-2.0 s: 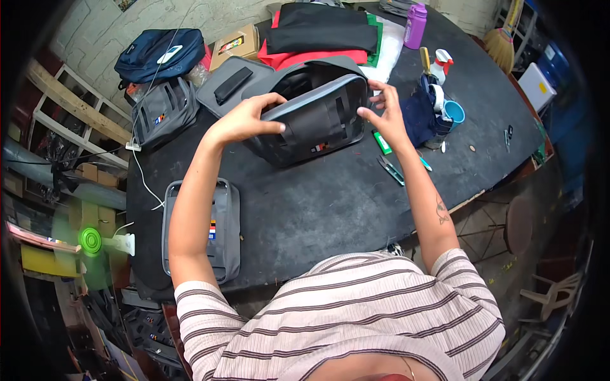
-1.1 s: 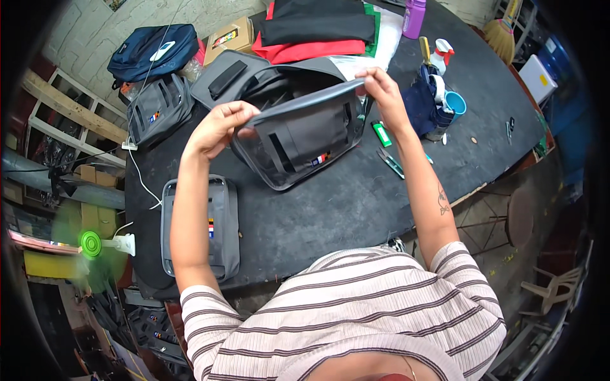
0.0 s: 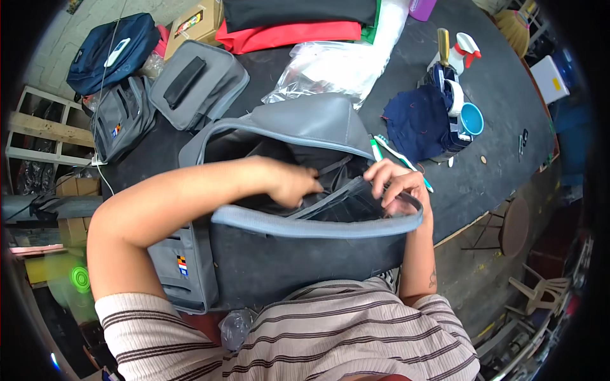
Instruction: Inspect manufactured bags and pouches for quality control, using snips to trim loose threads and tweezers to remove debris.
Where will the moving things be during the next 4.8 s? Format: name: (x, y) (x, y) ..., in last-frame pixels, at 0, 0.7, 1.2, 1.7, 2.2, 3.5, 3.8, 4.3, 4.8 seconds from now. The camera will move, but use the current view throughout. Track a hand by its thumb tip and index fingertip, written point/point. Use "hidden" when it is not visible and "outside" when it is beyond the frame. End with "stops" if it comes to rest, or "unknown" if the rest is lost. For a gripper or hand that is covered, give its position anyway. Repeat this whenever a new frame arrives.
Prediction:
large grey zip pouch with clear front: (300, 171) (303, 186) (285, 203) (277, 201) (277, 179) (276, 179) (277, 178) (250, 186) (250, 186)
teal thread snips: hidden hidden hidden hidden hidden hidden hidden (416, 165) (280, 166)
left hand: (297, 212)/(321, 192) (337, 189)/(362, 171) (283, 212)/(277, 206) (267, 215)/(308, 190) (348, 158)/(351, 157) (354, 160)/(357, 157) (355, 159)/(359, 156) (354, 252)/(330, 240) (226, 146)/(234, 129)
right hand: (390, 211)/(387, 202) (388, 224)/(380, 199) (373, 242)/(370, 218) (362, 238)/(356, 196) (400, 185)/(400, 179) (384, 182)/(372, 164) (383, 183)/(372, 164) (415, 172)/(417, 154) (275, 173)/(292, 149)

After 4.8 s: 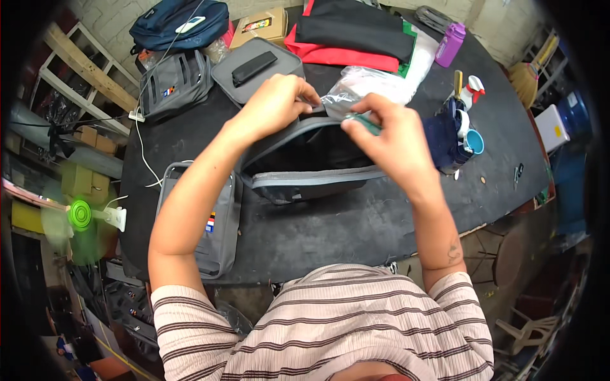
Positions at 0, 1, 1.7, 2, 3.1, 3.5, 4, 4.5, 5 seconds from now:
large grey zip pouch with clear front: (310, 157) (320, 152) (325, 134) (333, 130) (326, 126) (322, 126) (320, 129) (301, 131) (336, 141)
teal thread snips: (358, 120) (422, 197) stops
left hand: (307, 110)/(315, 101) (270, 198)/(256, 172) (279, 162)/(266, 138) (342, 155)/(340, 128) (414, 141)/(410, 135) (410, 148)/(410, 140) (413, 129)/(409, 116) (371, 116)/(362, 112) (261, 128)/(252, 136)
right hand: (353, 125)/(364, 115) (412, 164)/(417, 153) (379, 103)/(371, 76) (406, 157)/(398, 144) (406, 147)/(414, 129) (421, 142)/(419, 132) (397, 140)/(399, 139) (383, 136)/(391, 128) (408, 136)/(412, 131)

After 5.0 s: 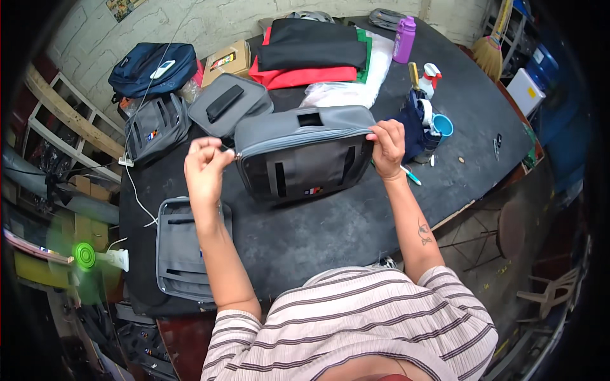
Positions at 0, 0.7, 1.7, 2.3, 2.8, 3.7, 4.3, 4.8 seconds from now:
large grey zip pouch with clear front: (305, 154) (295, 164) (298, 145) (310, 143) (299, 149) (305, 146) (305, 146) (286, 134)
left hand: (233, 154)/(227, 162) (228, 197)/(231, 201) (232, 173)/(232, 181) (249, 189)/(249, 196) (282, 155)/(269, 135) (202, 143)/(210, 130) (206, 104)/(211, 95) (280, 101)/(275, 108)
right hand: (371, 134)/(372, 128) (309, 163)/(307, 148) (268, 149)/(273, 144) (246, 167)/(245, 157) (322, 141)/(321, 121) (399, 113)/(379, 93) (364, 112)/(351, 111) (378, 158)/(381, 154)

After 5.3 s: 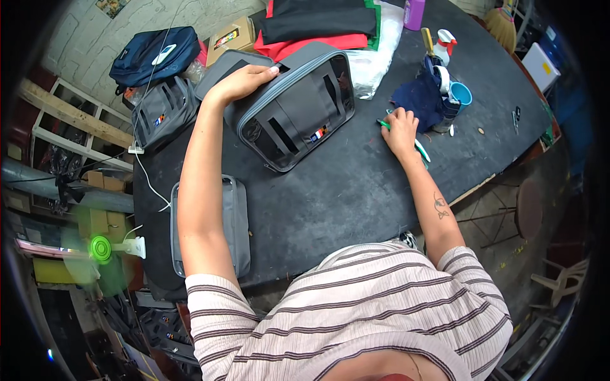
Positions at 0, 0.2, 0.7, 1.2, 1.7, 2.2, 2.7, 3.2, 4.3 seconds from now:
teal thread snips: (411, 154) (411, 154) (411, 154) (411, 154) (411, 154) (411, 154) (411, 154) hidden (318, 163)
green lighter: (384, 125) (368, 131) (347, 127) (323, 152) (304, 164) (306, 160) (342, 135) (363, 144) (363, 144)
left hand: (277, 70)/(275, 76) (276, 71)/(276, 78) (277, 71)/(276, 77) (279, 69)/(278, 75) (278, 66)/(279, 77) (278, 66)/(279, 77) (266, 70)/(265, 67) (307, 165)/(299, 152) (304, 163)/(303, 163)
right hand: (382, 124)/(386, 119) (363, 131)/(367, 122) (341, 126)/(351, 119) (314, 154)/(323, 143) (297, 166)/(307, 155) (298, 162)/(308, 152) (335, 132)/(346, 128) (400, 151)/(402, 143) (326, 168)/(325, 158)

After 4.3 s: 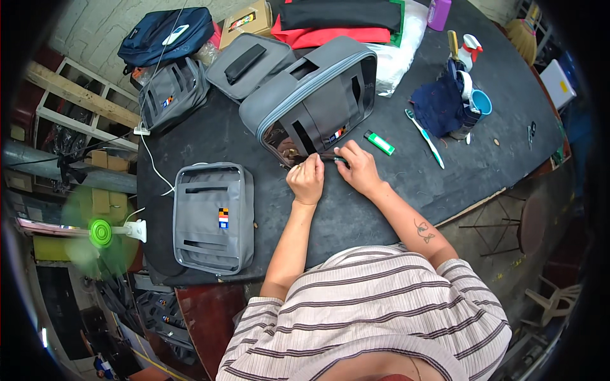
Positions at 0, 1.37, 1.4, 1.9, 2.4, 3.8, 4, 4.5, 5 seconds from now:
teal thread snips: (333, 159) (327, 159) (327, 160) (322, 162) (322, 163) (358, 182) stops
green lighter: (380, 143) (380, 143) (380, 143) (380, 143) (380, 143) (376, 138) (360, 146) (311, 163) (406, 162)
left hand: (317, 156)/(316, 156) (310, 160)/(308, 160) (309, 160)/(308, 161) (304, 164)/(303, 164) (304, 164)/(302, 166) (300, 74)/(307, 72) (303, 75)/(314, 68) (297, 72)/(314, 64) (320, 72)/(316, 79)
right hand: (339, 163)/(339, 153) (332, 164)/(333, 155) (332, 165)/(332, 156) (330, 170)/(328, 161) (329, 169)/(328, 159) (380, 142)/(383, 131) (361, 150)/(362, 142) (308, 166)/(319, 153) (358, 179)/(363, 165)

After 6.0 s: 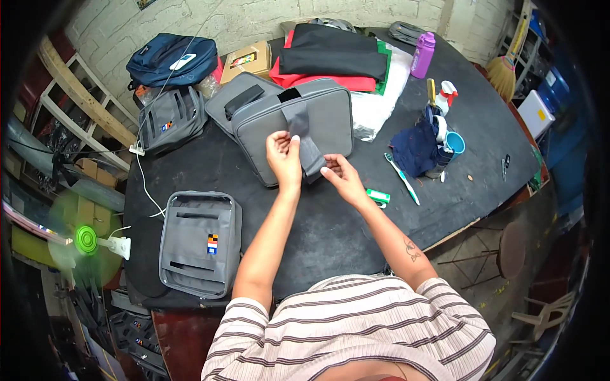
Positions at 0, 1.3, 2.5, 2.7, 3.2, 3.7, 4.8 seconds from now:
large grey zip pouch with clear front: (294, 131) (313, 182) (324, 177) (322, 176) (313, 160) (302, 167) (307, 168)
teal and white toothbrush: (402, 177) (402, 177) (402, 177) (402, 177) (402, 177) (402, 177) (352, 176)
left hand: (294, 138)/(283, 135) (290, 158)/(335, 166) (301, 130)/(316, 128) (302, 130)/(317, 128) (292, 103)/(305, 105) (274, 124)/(294, 130) (313, 175)/(305, 174)
right hand: (322, 170)/(324, 159) (321, 155)/(321, 151) (337, 206)/(340, 201) (334, 208)/(338, 203) (320, 175)/(329, 146) (339, 174)/(345, 147) (353, 160)/(365, 159)

